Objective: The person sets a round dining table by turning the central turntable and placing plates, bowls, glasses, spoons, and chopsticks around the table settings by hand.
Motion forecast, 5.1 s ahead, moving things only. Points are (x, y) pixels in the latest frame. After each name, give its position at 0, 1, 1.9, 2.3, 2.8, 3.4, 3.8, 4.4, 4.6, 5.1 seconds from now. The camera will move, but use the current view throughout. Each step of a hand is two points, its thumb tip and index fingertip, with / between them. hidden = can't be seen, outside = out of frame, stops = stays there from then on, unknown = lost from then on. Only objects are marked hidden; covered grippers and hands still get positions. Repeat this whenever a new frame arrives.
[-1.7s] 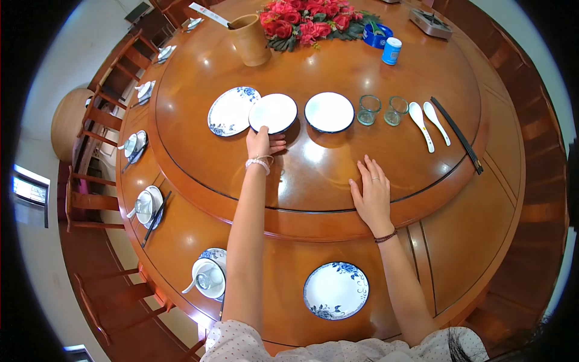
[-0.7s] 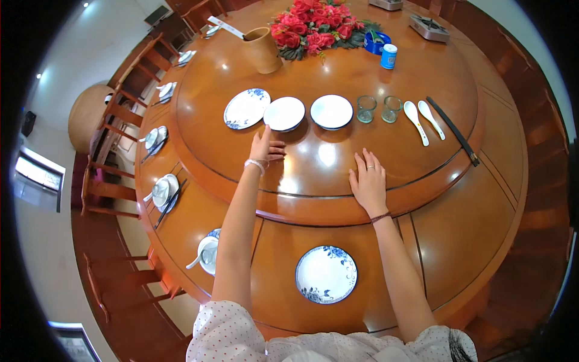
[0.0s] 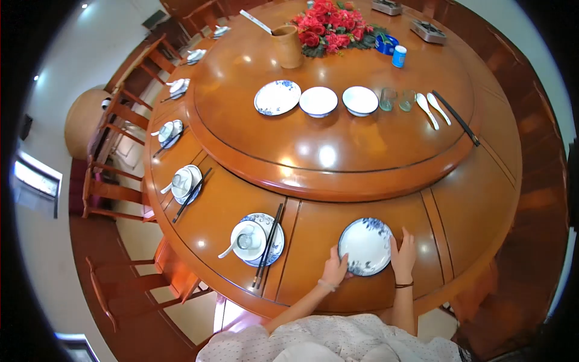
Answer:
blue floral plate: (365, 246) (263, 104) (272, 95) (257, 85) stops
white ceramic spoon: (234, 243) (234, 243) (234, 243) (234, 243) (234, 243) (234, 243) (240, 242) (218, 236) (292, 213) (428, 122)
pair of black chopsticks: (269, 244) (269, 244) (269, 244) (269, 244) (269, 244) (269, 244) (276, 249) (342, 251) (410, 234) (454, 127)
round wooden turntable: (337, 80) (337, 80) (337, 80) (328, 77) (330, 70) (336, 77) stops
left hand: (348, 253)/(338, 246) (245, 109)/(242, 105) (259, 98)/(257, 98) (188, 227)/(189, 231) (189, 267)/(196, 278) (216, 275)/(212, 270) (242, 257)/(232, 244) (222, 253)/(223, 250) (290, 237)/(287, 234) (430, 137)/(416, 137)
right hand: (395, 237)/(404, 229) (281, 116)/(288, 115) (281, 110)/(293, 105) (315, 182)/(327, 166) (295, 181)/(310, 163) (271, 256)/(283, 246) (261, 269)/(287, 257) (337, 283)/(347, 275) (402, 267)/(410, 259) (456, 147)/(459, 141)

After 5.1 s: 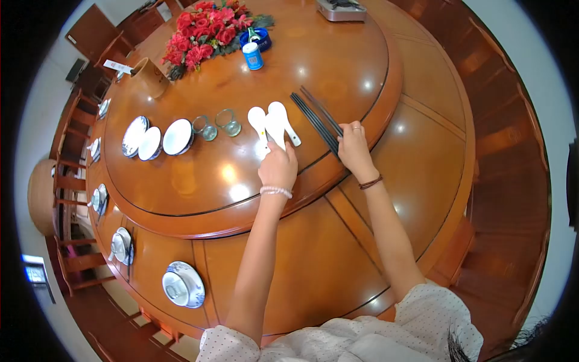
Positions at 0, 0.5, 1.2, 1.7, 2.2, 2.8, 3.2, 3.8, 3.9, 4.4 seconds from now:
white ceramic spoon: (276, 129) (274, 117) (331, 68) stops
pair of black chopsticks: (326, 116) (315, 127) (362, 69) stops
small clear glass: (173, 290) (173, 290) (173, 290) (173, 290) (173, 290) (168, 286) (164, 298) (323, 185) (332, 147) (310, 93)
white bowl with blue rim: (175, 289) (175, 289) (175, 289) (175, 289) (175, 289) (173, 285) (171, 288) (283, 221) (298, 196) (301, 141)
round wooden turntable: (231, 95) (231, 95) (236, 92) (224, 84) (229, 92) stops
left hand: (288, 143)/(275, 149) (294, 123)/(279, 129) (324, 189)/(307, 171) (362, 183)/(343, 158) (226, 333)/(229, 331) (171, 291)/(174, 285) (170, 295)/(168, 287) (271, 234)/(269, 226) (287, 211)/(285, 205) (294, 155)/(291, 155)
right hand: (340, 137)/(343, 127) (328, 146)/(340, 127) (330, 146)/(340, 126) (274, 218)/(274, 190) (198, 310)/(193, 293) (171, 293)/(172, 289) (168, 305)/(163, 289) (309, 202)/(325, 168) (322, 162)/(336, 134) (305, 103)/(315, 83)

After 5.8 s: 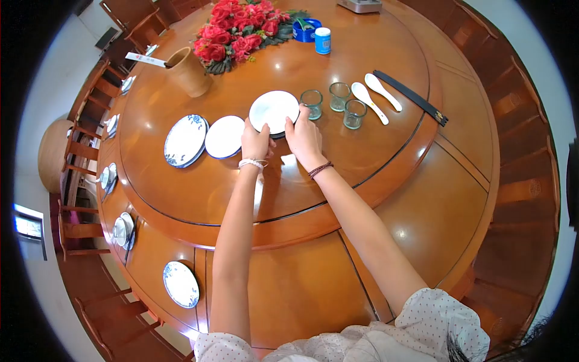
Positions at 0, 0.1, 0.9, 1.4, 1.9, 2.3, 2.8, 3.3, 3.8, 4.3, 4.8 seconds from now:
blue floral plate: (181, 284) (181, 284) (181, 284) (181, 284) (181, 284) (181, 284) (181, 284) (179, 285) (177, 276) (184, 141) (194, 138)
left hand: (267, 125)/(259, 120) (267, 126)/(257, 120) (342, 142)/(338, 136) (332, 131)/(324, 120) (325, 114)/(318, 108) (322, 117)/(311, 111) (286, 304)/(286, 296) (170, 300)/(167, 296) (163, 294)/(159, 284) (158, 157)/(157, 150) (169, 152)/(168, 144)
right hand: (288, 119)/(303, 108) (287, 118)/(303, 108) (344, 121)/(363, 100) (340, 117)/(355, 99) (343, 119)/(358, 99) (342, 117)/(361, 98) (342, 162)/(365, 134) (190, 297)/(198, 285) (186, 290)/(191, 283) (183, 160)/(193, 151) (187, 155)/(203, 144)

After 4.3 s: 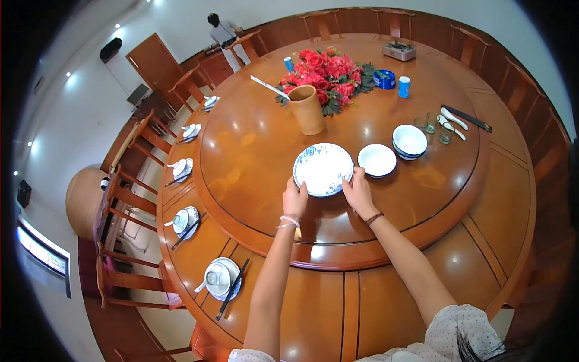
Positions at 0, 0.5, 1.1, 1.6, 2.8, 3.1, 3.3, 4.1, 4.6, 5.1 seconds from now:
blue floral plate: (323, 169) (326, 169) (308, 164) stops
white ceramic spoon: (205, 282) (205, 282) (205, 282) (205, 282) (193, 284) (189, 304) (181, 314) (190, 316) (203, 307) (397, 288)
pair of black chopsticks: (233, 289) (233, 289) (233, 289) (233, 289) (233, 289) (233, 289) (233, 289) (236, 291) (294, 323) (489, 234)
round wooden turntable: (337, 130) (337, 130) (337, 130) (295, 148) (265, 151) (267, 156) (256, 162) (342, 134) stops
left hand: (303, 181)/(296, 176) (310, 179)/(301, 173) (267, 327)/(273, 327) (173, 310)/(184, 313) (191, 296)/(190, 295) (188, 318)/(190, 318) (183, 327)/(185, 328) (190, 329)/(193, 329) (208, 323)/(209, 323) (399, 312)/(397, 312)
right hand: (344, 179)/(353, 170) (342, 176)/(355, 166) (360, 232)/(366, 213) (342, 231)/(343, 221) (321, 239)/(332, 226) (331, 245)/(345, 233) (320, 251)/(336, 248) (227, 301)/(237, 301) (294, 346)/(295, 341) (490, 271)/(492, 255)

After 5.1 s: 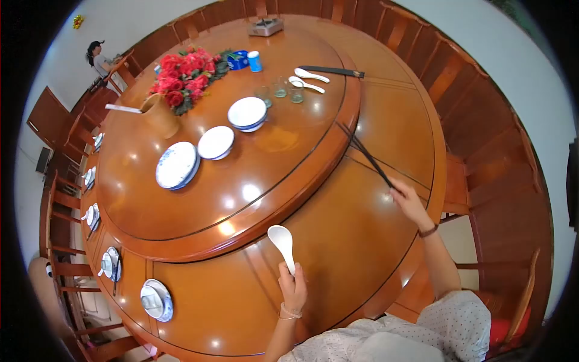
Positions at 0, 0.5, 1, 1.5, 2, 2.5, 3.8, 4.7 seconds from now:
white ceramic spoon: (283, 244) (343, 133) (327, 92) (326, 95) (324, 98) (324, 94) (301, 81) (303, 84)
pair of black chopsticks: (367, 156) (363, 99) (332, 68) stops
left hand: (298, 267)/(297, 268) (363, 147)/(356, 151) (345, 99)/(339, 105) (344, 101)/(340, 104) (344, 101)/(338, 104) (349, 106)/(339, 100) (341, 100)/(341, 104) (248, 314)/(252, 311)
right hand: (390, 191)/(385, 175) (386, 116)/(381, 109) (353, 74)/(351, 71) (345, 73)/(342, 70) (339, 88)/(337, 88) (335, 94)/(333, 96) (317, 85)/(316, 76) (233, 310)/(228, 301)

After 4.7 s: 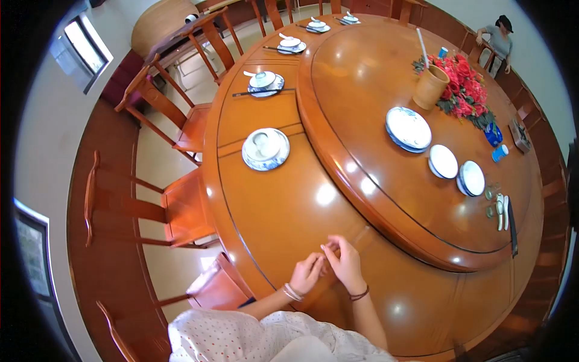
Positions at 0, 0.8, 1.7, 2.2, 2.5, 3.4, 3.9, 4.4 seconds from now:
small clear glass: (261, 141) (263, 140) (463, 240) (472, 195) stops
white bowl with blue rim: (262, 145) (267, 152) (415, 257) (428, 244) (434, 221) (428, 152) (431, 146) (431, 146)
left hand: (322, 259)/(325, 260) (259, 155)/(261, 153) (424, 271)/(419, 265) (447, 257)/(442, 252) (455, 235)/(450, 232) (445, 160)/(441, 152) (429, 182)/(421, 166) (212, 250)/(219, 251)
right hand: (325, 246)/(331, 237) (257, 143)/(260, 136) (469, 243)/(480, 243) (482, 204)/(494, 204) (482, 218)/(491, 218) (460, 173)/(463, 175) (447, 212)/(455, 206) (435, 228)/(448, 218)

